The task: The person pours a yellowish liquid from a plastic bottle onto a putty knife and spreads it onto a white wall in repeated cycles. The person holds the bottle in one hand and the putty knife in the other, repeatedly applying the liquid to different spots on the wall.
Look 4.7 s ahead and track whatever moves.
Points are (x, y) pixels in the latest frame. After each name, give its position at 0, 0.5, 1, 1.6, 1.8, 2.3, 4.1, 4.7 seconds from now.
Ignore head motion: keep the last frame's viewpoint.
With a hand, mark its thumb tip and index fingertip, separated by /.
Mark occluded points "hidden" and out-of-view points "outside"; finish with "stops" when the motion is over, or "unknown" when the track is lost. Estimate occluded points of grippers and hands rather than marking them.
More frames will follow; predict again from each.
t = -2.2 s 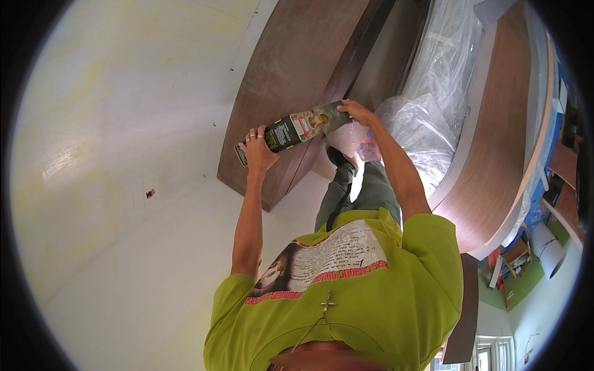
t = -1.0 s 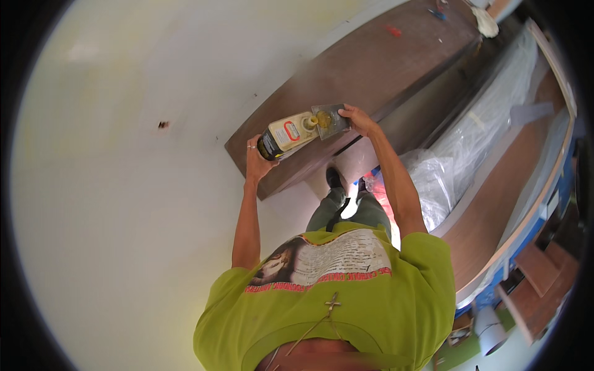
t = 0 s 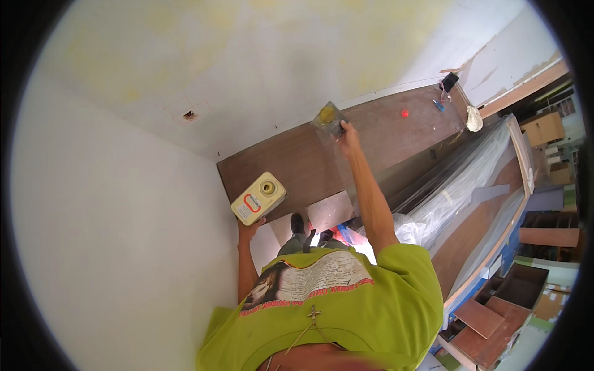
flat dark putty knife blade: (330, 121) (298, 104) (336, 105) (359, 19) (365, 13) (346, 86) (333, 114) (328, 110)
right hand: (342, 120)/(337, 119) (297, 113)/(307, 104) (345, 102)/(340, 102) (377, 10)/(369, 11) (362, 3)/outside (346, 103)/(340, 90) (337, 113)/(335, 112) (333, 108)/(331, 108)

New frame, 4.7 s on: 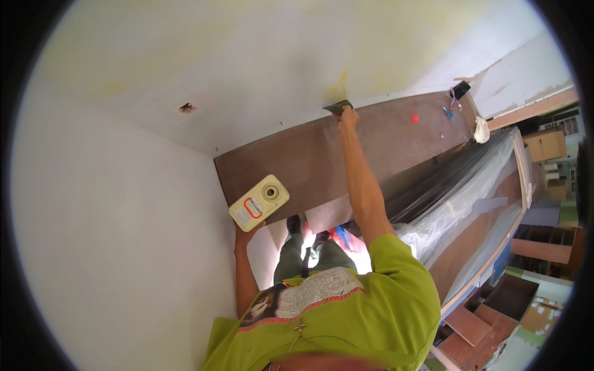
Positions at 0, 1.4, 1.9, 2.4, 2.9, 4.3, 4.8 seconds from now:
rectangular adhesive can with cream top and black label: (259, 203) (264, 204) (262, 208) (262, 198) (266, 187) (264, 200) (263, 193)
flat dark putty knife blade: (338, 109) (325, 91) (299, 118) (323, 103) (331, 14) (306, 128) (301, 82)
left hand: (263, 223)/(254, 210) (264, 224)/(255, 211) (262, 224)/(253, 212) (266, 221)/(256, 207) (266, 215)/(246, 195) (266, 222)/(256, 209) (266, 218)/(253, 202)
right hand: (343, 108)/(341, 106) (322, 108)/(318, 94) (293, 130)/(301, 117) (329, 100)/(326, 99) (354, 7)/(346, 4) (306, 135)/(308, 127) (307, 77)/(305, 76)

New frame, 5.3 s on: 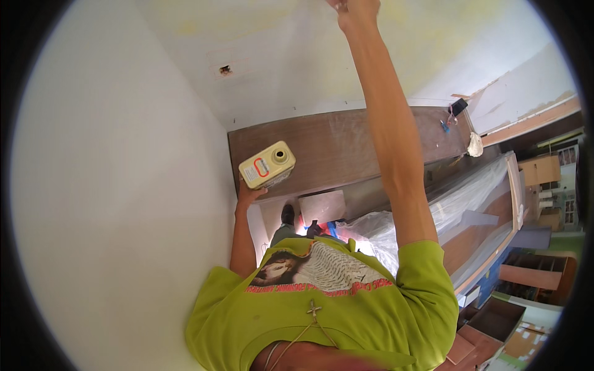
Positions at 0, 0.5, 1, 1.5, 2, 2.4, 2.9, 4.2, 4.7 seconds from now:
rectangular adhesive can with cream top and black label: (267, 166) (259, 174) (259, 178) (261, 172) (260, 168) (261, 170) (252, 178) (277, 157) (299, 158)
flat dark putty knife blade: (340, 90) (357, 105) (359, 90) (377, 29) (325, 87) (279, 98) (264, 106) (348, 179) (357, 173)
left hand: (266, 191)/(253, 174) (261, 196)/(255, 185) (262, 198)/(254, 185) (263, 194)/(257, 182) (264, 190)/(252, 177) (265, 192)/(253, 179) (264, 194)/(256, 182) (274, 181)/(255, 160) (286, 178)/(279, 150)
right hand: outside (363, 107)/(361, 105) (365, 87)/(362, 87) (392, 26)/(387, 26) (335, 88)/(332, 87) (277, 95)/(278, 94) (266, 111)/(265, 108) (352, 184)/(349, 181) (365, 176)/(360, 174)

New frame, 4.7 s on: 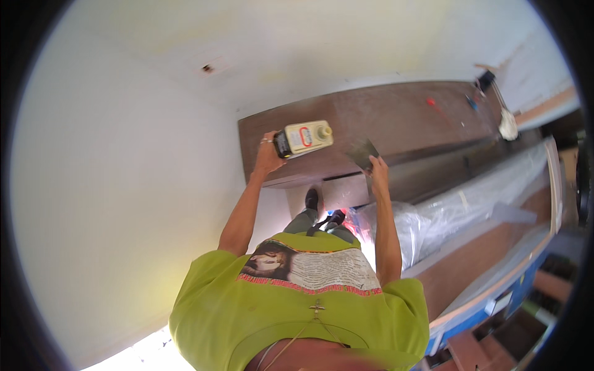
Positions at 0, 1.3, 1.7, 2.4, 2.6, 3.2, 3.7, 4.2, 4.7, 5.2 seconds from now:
rectangular adhesive can with cream top and black label: (299, 140) (312, 143) (318, 145) (321, 149) (322, 150) (323, 152) (324, 152) (323, 152) (314, 146) (287, 140)
flat dark putty knife blade: (363, 154) (362, 150) (362, 158) (360, 164) (359, 165) (362, 168) (360, 171) (359, 171) (358, 158) (329, 135)
left hand: (287, 161)/(277, 133) (297, 156)/(302, 131) (302, 156)/(310, 130) (304, 158)/(313, 134) (307, 159)/(316, 135) (309, 161)/(319, 138) (309, 161)/(320, 139) (308, 160)/(320, 139) (298, 161)/(303, 133) (280, 164)/(266, 136)
right hand: (371, 157)/(367, 154) (372, 148)/(367, 149) (373, 154)/(369, 155) (370, 160)/(365, 159) (369, 161)/(366, 163) (372, 165)/(368, 167) (371, 168)/(368, 171) (370, 168)/(366, 171) (368, 154)/(365, 157) (340, 128)/(334, 128)

